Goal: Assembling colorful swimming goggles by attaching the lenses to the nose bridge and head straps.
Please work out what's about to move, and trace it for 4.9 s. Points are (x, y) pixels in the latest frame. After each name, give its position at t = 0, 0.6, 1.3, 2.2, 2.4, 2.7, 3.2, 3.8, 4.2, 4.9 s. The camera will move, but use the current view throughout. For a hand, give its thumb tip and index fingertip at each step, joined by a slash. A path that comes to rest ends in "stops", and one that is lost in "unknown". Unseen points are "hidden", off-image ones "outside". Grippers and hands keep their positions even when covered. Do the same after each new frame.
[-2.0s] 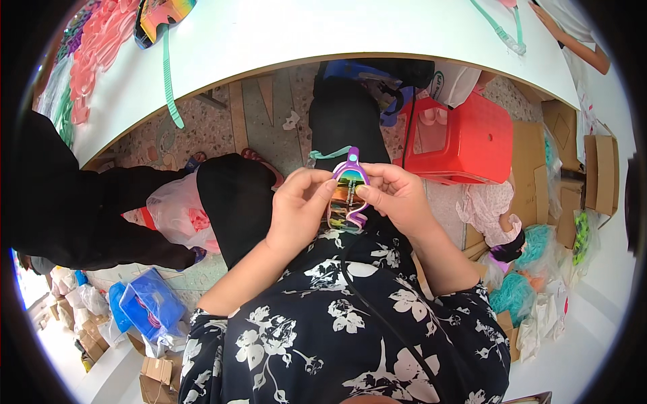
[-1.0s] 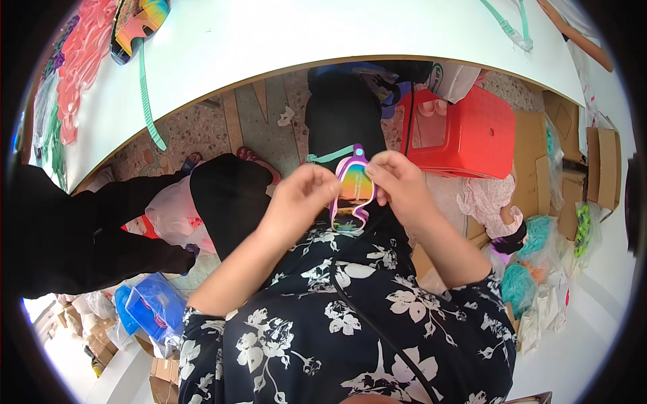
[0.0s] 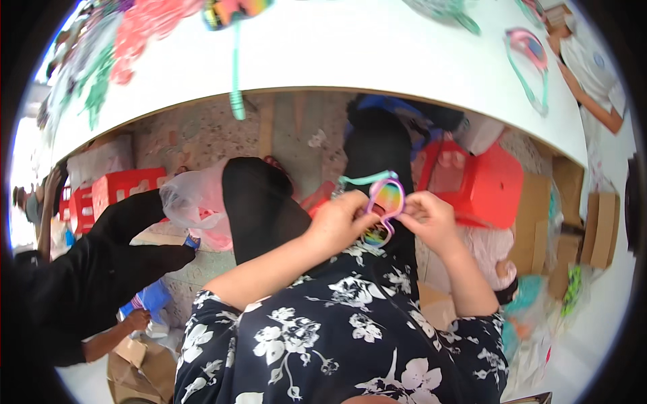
purple and pink swimming goggles with rainbow lens and green strap: (382, 210) (376, 180) (377, 218) (384, 224) (384, 224) (383, 216) (374, 218) (362, 227) (358, 225) (353, 224)
left hand: (377, 218)/(364, 209) (339, 178)/(322, 160) (367, 204)/(372, 187) (386, 218)/(381, 216) (385, 216)/(377, 213) (377, 197)/(368, 197) (366, 215)/(360, 215) (352, 239)/(341, 217) (345, 222)/(341, 201) (348, 228)/(340, 209)
right hand: (398, 221)/(405, 202) (399, 200)/(405, 161) (382, 223)/(393, 195) (391, 222)/(386, 211) (389, 218)/(386, 208) (389, 209)/(393, 195) (374, 230)/(388, 197) (358, 227)/(346, 193) (372, 227)/(376, 205) (371, 241)/(374, 231)

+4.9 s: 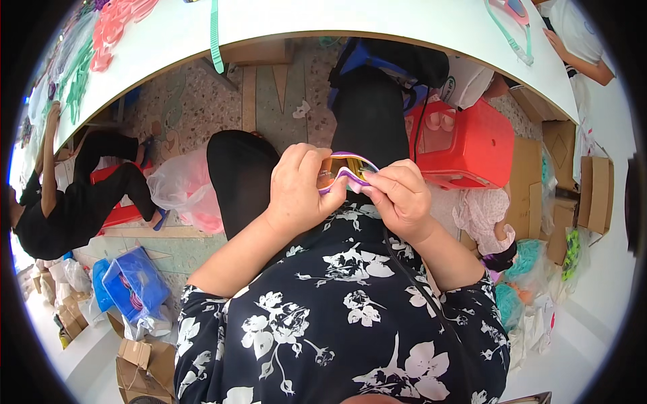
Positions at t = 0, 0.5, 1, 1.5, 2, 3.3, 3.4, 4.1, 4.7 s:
purple and pink swimming goggles with rainbow lens and green strap: (346, 173) (359, 191) (356, 192) (359, 181) (360, 177) (348, 188) (349, 189) (355, 183) (347, 191)
left hand: (341, 179)/(330, 158) (355, 204)/(349, 167) (344, 215)/(341, 195) (351, 201)/(347, 161) (355, 182)/(348, 160) (342, 207)/(336, 168) (343, 205)/(337, 166) (349, 194)/(343, 164) (337, 216)/(337, 171)
right hand: (366, 191)/(369, 177) (364, 208)/(368, 172) (358, 207)/(361, 182) (368, 198)/(372, 163) (360, 196)/(356, 162) (355, 203)/(362, 168) (354, 200)/(363, 167) (356, 192)/(366, 165) (367, 210)/(364, 171)

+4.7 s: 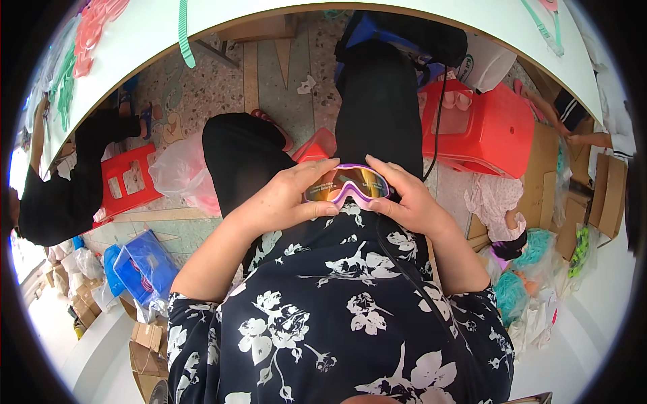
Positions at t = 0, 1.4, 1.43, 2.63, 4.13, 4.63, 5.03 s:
purple and pink swimming goggles with rainbow lens and green strap: (348, 185) (349, 168) (349, 170) (352, 180) (343, 155) (337, 172) (332, 182)
left hand: (336, 214)/(337, 162) (343, 179)/(337, 145) (342, 179)/(335, 145) (343, 191)/(338, 155) (342, 182)/(325, 147) (336, 182)/(317, 147) (316, 177)/(309, 160)
right hand: (370, 206)/(368, 161) (357, 186)/(365, 147) (357, 188)/(364, 147) (350, 188)/(364, 159) (349, 181)/(373, 126) (330, 191)/(350, 148) (326, 205)/(340, 159)

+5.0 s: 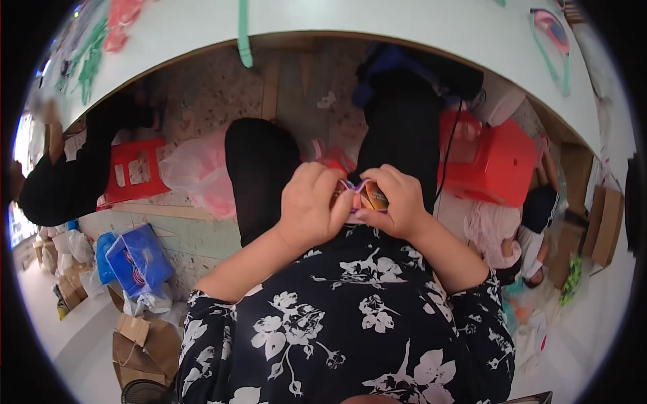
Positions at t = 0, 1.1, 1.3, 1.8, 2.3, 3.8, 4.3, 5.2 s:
purple and pink swimming goggles with rainbow lens and green strap: (359, 198) (362, 192) (365, 196) (368, 189) (376, 147) (540, 18) (548, 25) (548, 25)
pink silicone goggle gasket: (118, 40) (118, 40) (118, 40) (118, 40) (118, 40) (118, 40) (118, 40) (140, 32)
left hand: (345, 192)/(341, 176) (353, 170)/(354, 169) (361, 167)/(358, 168) (370, 156)/(362, 160) (348, 114)/(346, 126) (329, 166)/(322, 161) (181, 90)/(172, 82) (162, 44)/(158, 40)
right hand: (351, 219)/(367, 178) (361, 208)/(372, 179) (362, 211)/(376, 184) (363, 201)/(376, 176) (414, 160)/(424, 138) outside outside outside

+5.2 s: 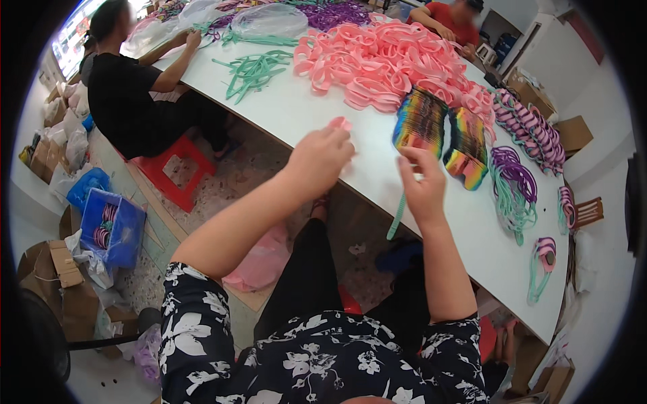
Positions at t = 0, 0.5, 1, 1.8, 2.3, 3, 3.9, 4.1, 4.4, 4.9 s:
pink silicone goggle gasket: (339, 129) (365, 195) (349, 294) (357, 306) (372, 293) (368, 294) (380, 293) (379, 295) (376, 297) (380, 300)
left hand: (344, 158)/(345, 152) (352, 247)/(369, 237) (347, 288)/(345, 262) (356, 280)/(356, 277) (364, 264)/(364, 240) (364, 274)/(362, 272) (377, 290)/(380, 274) (372, 286)/(378, 278) (370, 283)/(375, 280) (355, 255)/(355, 256)
right hand: (401, 160)/(405, 150) (366, 192)/(366, 179) (364, 301)/(368, 275) (369, 293)/(364, 295) (386, 283)/(385, 285) (379, 288)/(377, 290) (392, 283)/(390, 287) (390, 285)/(388, 289) (387, 287)/(385, 290) (392, 285)/(390, 290)

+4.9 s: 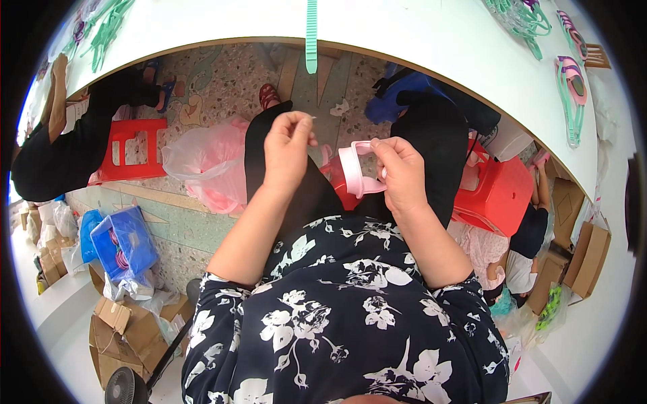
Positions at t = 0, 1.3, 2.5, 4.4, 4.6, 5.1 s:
pink silicone goggle gasket: (364, 168) (366, 164) (372, 169) (296, 131) (301, 130) (321, 136)
left hand: (308, 119)/(309, 120) (337, 178)/(346, 163) (336, 125)/(352, 133) (262, 95)/(266, 92) (266, 93)/(270, 90) (262, 91)/(270, 87)
right hand: (374, 141)/(373, 149) (395, 131)/(391, 129) (384, 138)/(375, 137) (382, 154)/(393, 154) (364, 161)/(378, 133) (378, 162)/(377, 152)

